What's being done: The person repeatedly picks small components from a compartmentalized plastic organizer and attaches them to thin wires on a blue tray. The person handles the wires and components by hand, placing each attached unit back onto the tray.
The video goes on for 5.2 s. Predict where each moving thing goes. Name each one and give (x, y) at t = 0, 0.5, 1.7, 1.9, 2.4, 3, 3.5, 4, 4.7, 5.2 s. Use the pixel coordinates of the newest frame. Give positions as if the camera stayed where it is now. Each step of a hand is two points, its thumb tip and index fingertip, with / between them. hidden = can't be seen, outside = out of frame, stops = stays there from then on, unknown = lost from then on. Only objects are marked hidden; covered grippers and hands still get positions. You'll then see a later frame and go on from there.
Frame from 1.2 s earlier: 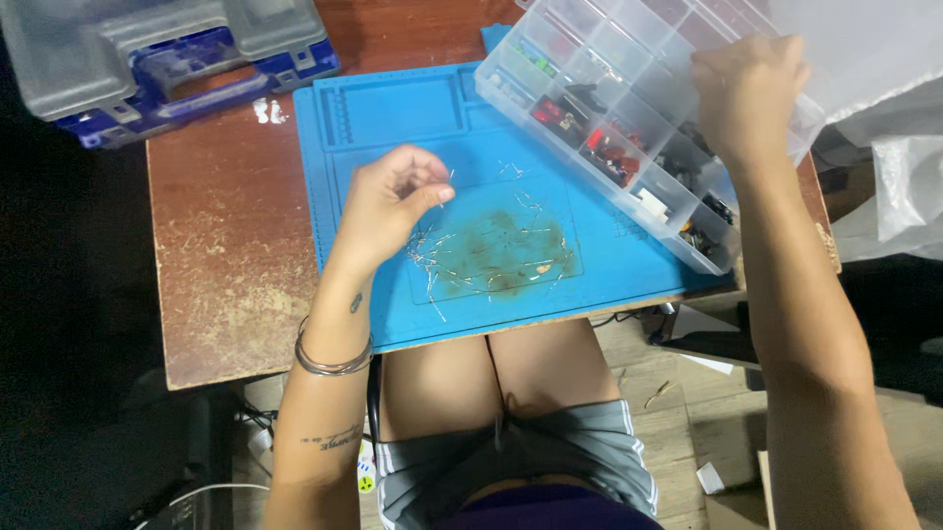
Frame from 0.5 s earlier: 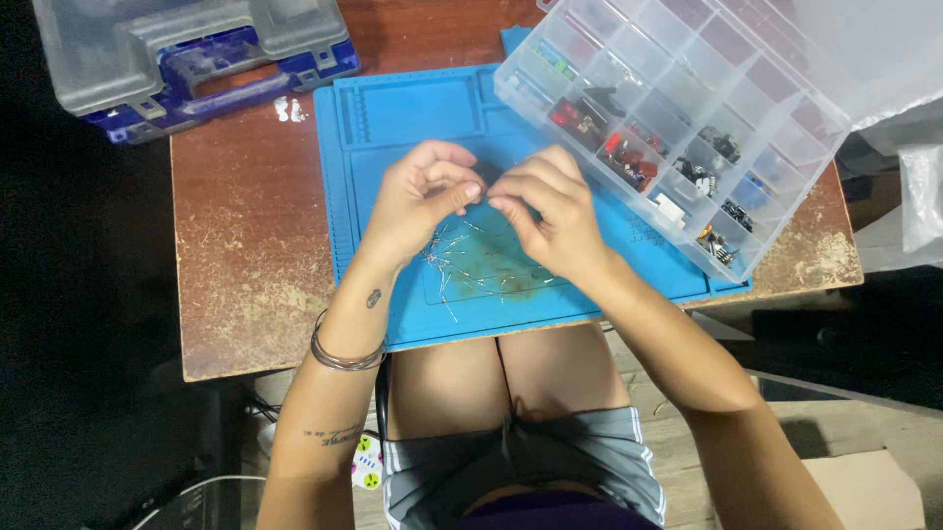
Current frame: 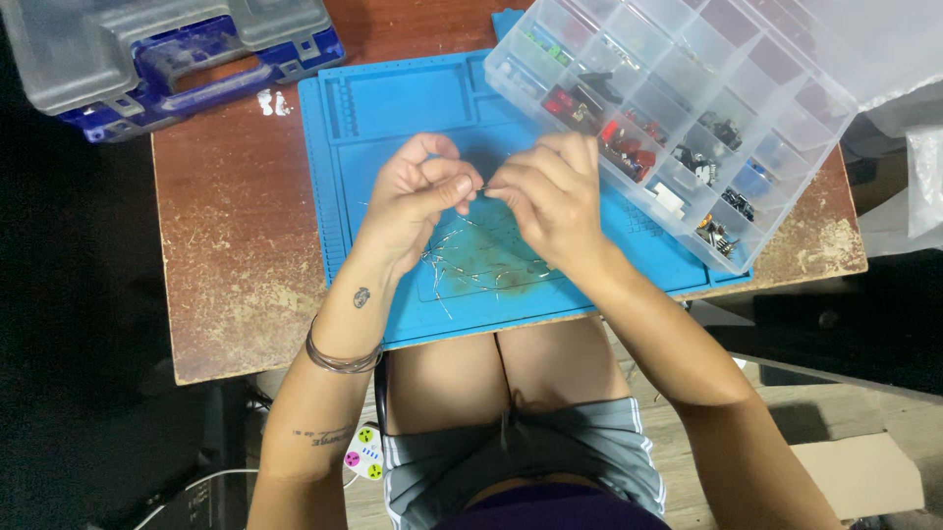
thin silver wire lead: hidden hidden hidden hidden (484, 210) (493, 183) (487, 198) (485, 202) (617, 153) hidden
left hand: (473, 182)/(456, 154) (486, 193)/(485, 189) (461, 192)/(453, 200) (465, 213)/(458, 208) (477, 211)/(472, 209) (480, 190)/(475, 176) (479, 196)/(457, 191) (482, 194)/(457, 195) (536, 271)/(530, 241) (542, 259)/(534, 256)
right hand: (485, 180)/(491, 182) (495, 183)/(505, 184) (499, 182)/(512, 191) (599, 138)/(600, 154) (776, 93)/(779, 84) (585, 155)/(589, 121) (490, 190)/(505, 192) (485, 195)/(491, 192) (643, 155)/(643, 155) (734, 45)/(714, 58)

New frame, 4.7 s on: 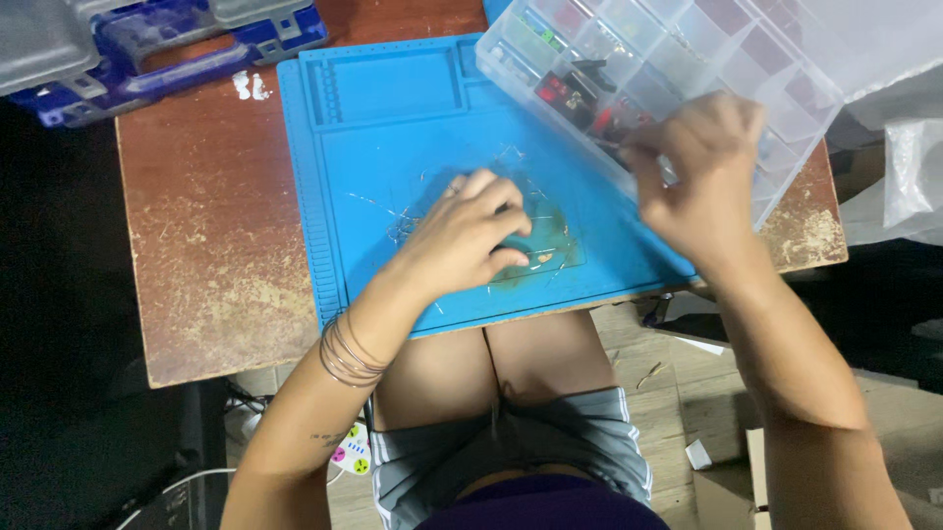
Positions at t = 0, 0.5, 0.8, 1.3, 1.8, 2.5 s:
left hand: (525, 266)/(520, 235) (531, 253)/(523, 251) (528, 215)/(524, 213) (521, 212)/(507, 198) (524, 225)/(525, 210) (366, 213)/(367, 203)
right hand: (634, 148)/(634, 148) (721, 38)/(701, 51) (647, 98)/(644, 86) (526, 211)/(534, 208) (543, 208)/(559, 214) (762, 95)/(747, 111)

